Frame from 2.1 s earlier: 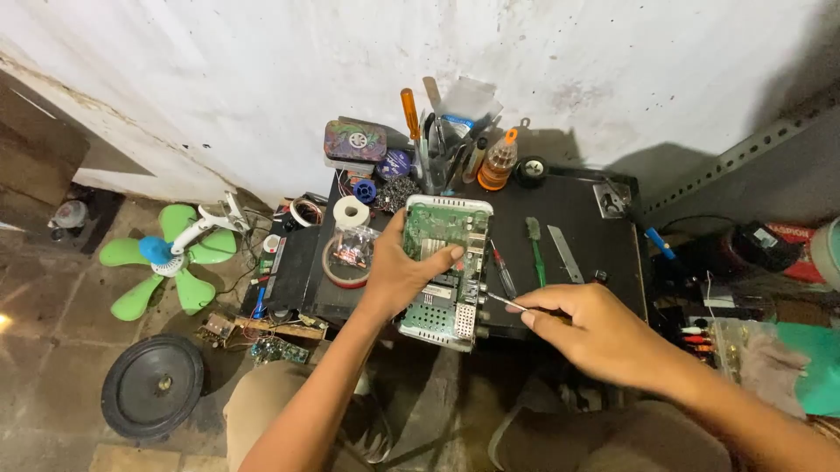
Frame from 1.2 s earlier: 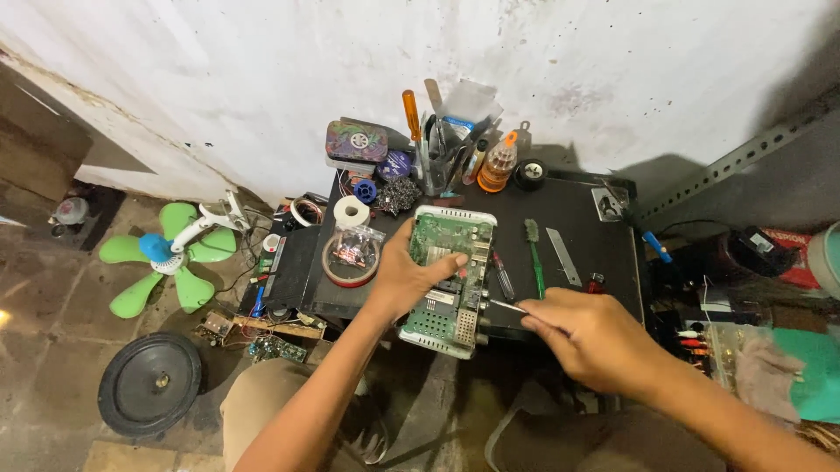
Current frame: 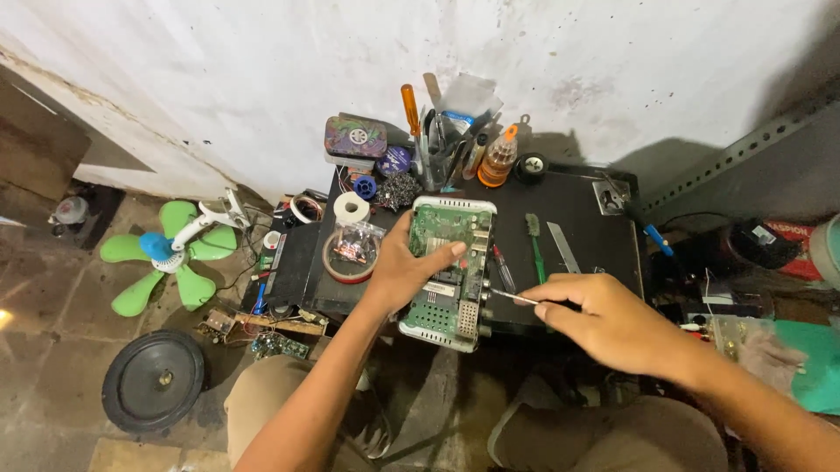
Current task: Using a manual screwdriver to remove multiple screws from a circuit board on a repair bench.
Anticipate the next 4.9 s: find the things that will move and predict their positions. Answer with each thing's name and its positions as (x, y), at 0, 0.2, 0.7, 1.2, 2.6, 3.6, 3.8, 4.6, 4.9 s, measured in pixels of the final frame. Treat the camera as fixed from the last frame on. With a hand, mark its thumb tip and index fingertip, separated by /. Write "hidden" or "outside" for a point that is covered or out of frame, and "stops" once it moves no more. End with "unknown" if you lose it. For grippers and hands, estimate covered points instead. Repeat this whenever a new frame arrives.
green circuit board in white casing: (448, 273) (444, 272) (442, 273) (447, 275) (437, 272) (441, 269) (441, 267) (435, 257) (436, 259)
yellow and black screwdriver: (542, 304) (540, 298) (539, 297) (543, 303) (530, 289) (547, 286) (544, 284) (540, 265) (541, 262)
left hand: (448, 253)/(422, 224) (445, 246)/(415, 219) (446, 251)/(410, 218) (452, 253)/(413, 218) (433, 253)/(410, 222) (446, 250)/(411, 217) (447, 246)/(406, 215) (429, 239)/(403, 211) (439, 242)/(401, 211)
right hand: (539, 301)/(512, 304) (534, 304)/(515, 293) (534, 301)/(510, 289) (536, 304)/(514, 294) (531, 298)/(511, 278) (526, 295)/(530, 270) (534, 293)/(540, 285) (524, 274)/(531, 247) (531, 267)/(540, 254)

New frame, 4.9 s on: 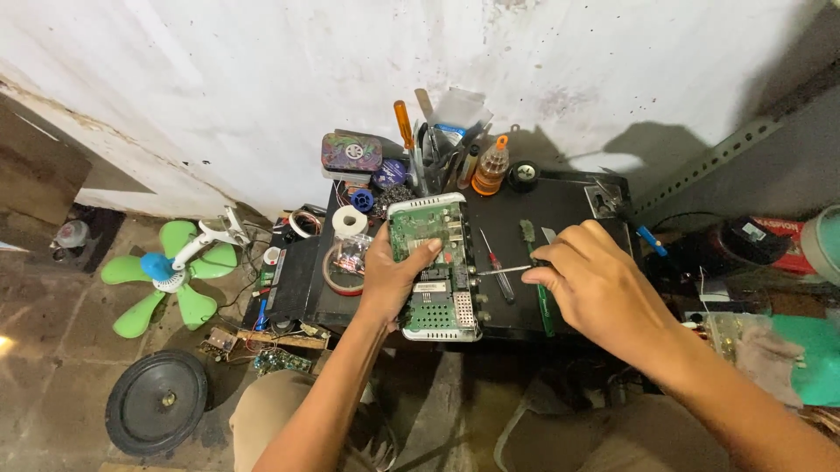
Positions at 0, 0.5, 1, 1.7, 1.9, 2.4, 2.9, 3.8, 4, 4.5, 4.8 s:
green circuit board in white casing: (434, 267) (430, 263) (432, 266) (430, 264) (429, 266) (428, 261) (428, 262) (427, 257) (427, 255) (425, 255) (424, 248)
yellow and black screwdriver: (535, 266) (535, 264) (536, 265) (533, 265) (532, 267) (534, 264) (533, 260) (533, 253) (535, 255) (531, 248) (541, 245)
left hand: (436, 251)/(398, 223) (428, 244)/(400, 216) (440, 244)/(414, 214) (444, 237)/(398, 207) (444, 241)/(394, 212) (432, 243)/(388, 212) (434, 243)/(402, 213) (430, 238)/(402, 214) (427, 235)/(401, 210) (447, 226)/(388, 200) (427, 230)/(379, 205)
right hand: (526, 272)/(534, 259) (525, 274)/(531, 254) (527, 272)/(538, 259) (521, 275)/(531, 257) (523, 272)/(531, 256) (520, 268)/(530, 252) (522, 267)/(528, 249) (520, 262)/(530, 247) (521, 261)/(530, 244) (517, 255)/(526, 242) (523, 243)/(521, 233)

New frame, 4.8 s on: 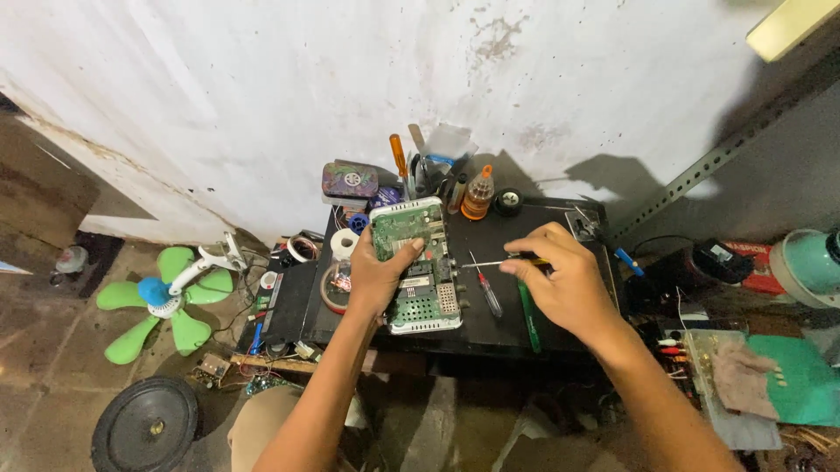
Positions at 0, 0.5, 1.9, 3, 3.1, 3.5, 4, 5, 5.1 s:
green circuit board in white casing: (416, 266) (422, 266) (432, 273) (427, 278) (427, 278) (424, 275) (434, 280) (436, 300) (437, 301)
yellow and black screwdriver: (522, 261) (533, 254) (518, 275) (538, 239) (540, 224) (523, 198) (575, 236) (493, 289) (492, 289)
left hand: (419, 248)/(375, 226) (421, 249)/(388, 228) (439, 250)/(390, 233) (437, 251)/(380, 239) (433, 249)/(379, 239) (429, 250)/(377, 241) (434, 240)/(396, 228) (435, 257)/(394, 256) (437, 260)/(398, 257)
right hand: (506, 259)/(504, 250) (530, 241)/(528, 233) (486, 274)/(482, 266) (513, 243)/(511, 235) (522, 226)/(521, 221) (515, 201)/(515, 197) (579, 214)/(580, 192) (478, 301)/(495, 290) (483, 298)/(499, 293)

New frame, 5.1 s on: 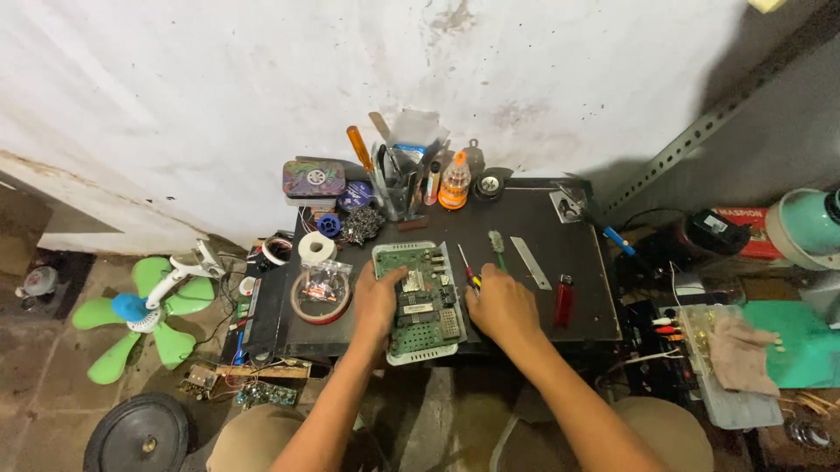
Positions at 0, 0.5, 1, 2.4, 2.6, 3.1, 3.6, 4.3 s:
green circuit board in white casing: (416, 303) (447, 293) stops
yellow and black screwdriver: (476, 282) (516, 272) (512, 278) (472, 248) (476, 249) (523, 260) (521, 252) (536, 255)
small red and clear screwdriver: (470, 274) (507, 268) (498, 272) stops
left hand: (411, 261)/(372, 258) (440, 256)/(403, 253) (429, 259)/(410, 262) (404, 319)/(388, 314) (400, 316)/(388, 306) (416, 335)/(402, 246) (421, 327)/(405, 247) (426, 324)/(414, 235)
right hand: (467, 293)/(484, 286) (506, 281)/(526, 274) (493, 284)/(500, 290) (464, 252)/(458, 249) (463, 250)/(458, 245) (506, 270)/(503, 250) (497, 254)/(496, 250) (524, 251)/(519, 249)

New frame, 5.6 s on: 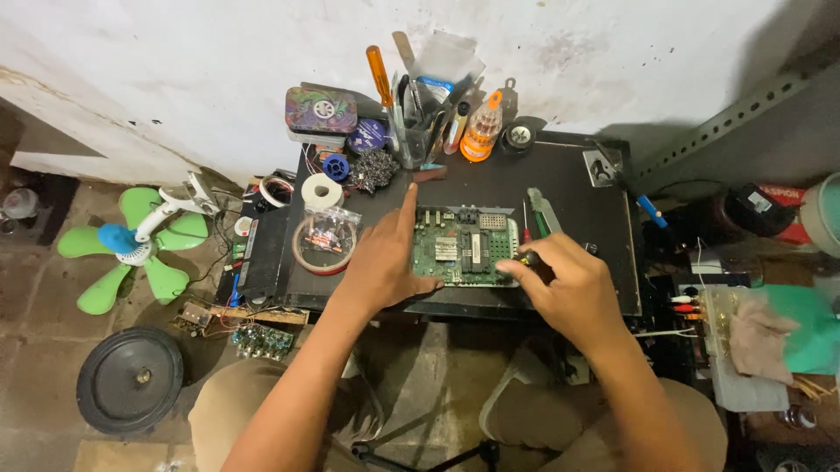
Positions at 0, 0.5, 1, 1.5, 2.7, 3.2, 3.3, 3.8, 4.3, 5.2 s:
yellow and black screwdriver: (529, 260) (512, 253) (511, 257) hidden hidden (522, 251) (519, 248) hidden hidden (503, 272)
left hand: (435, 286)/(410, 187) (435, 285)/(411, 190) (444, 287)/(416, 190) (444, 294)/(429, 194) stops
right hand: (503, 260)/(520, 252) (503, 258)/(515, 261) (504, 266)/(517, 261) (516, 220)/(505, 269) (501, 234)/(519, 278) (499, 254)/(532, 257) (500, 255)/(524, 255) (505, 265)/(515, 263) (513, 266)/(520, 269) (514, 260)/(523, 262)

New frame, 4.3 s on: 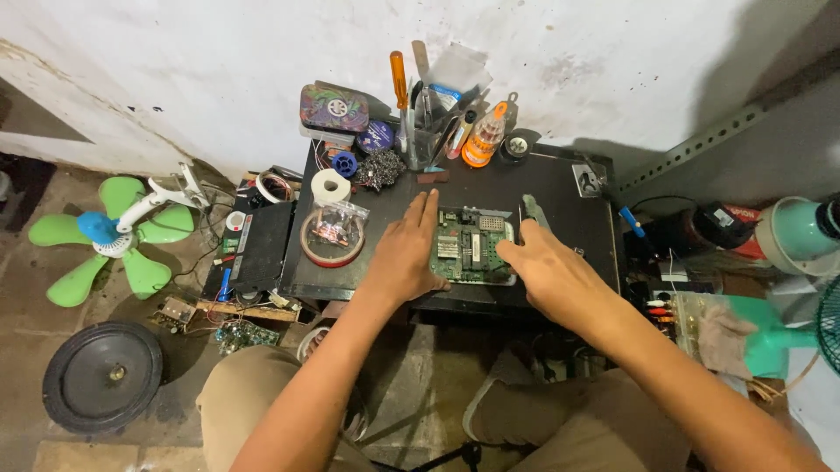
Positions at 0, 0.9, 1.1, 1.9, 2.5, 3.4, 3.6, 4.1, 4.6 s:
yellow and black screwdriver: hidden (504, 269) (505, 270) (515, 249) (448, 262) hidden hidden hidden hidden
left hand: (443, 291)/(435, 192) (444, 290)/(436, 191) (444, 291)/(438, 192) (423, 293)/(422, 196) (422, 292)/(423, 196) stops
right hand: (513, 263)/(520, 267) (514, 258)/(522, 260) (515, 262)/(527, 264) (530, 256)/(527, 254) (454, 273)/(456, 263) (434, 255)/(450, 263) (435, 256)/(454, 272) (446, 260)/(463, 265) (441, 262)/(466, 267)

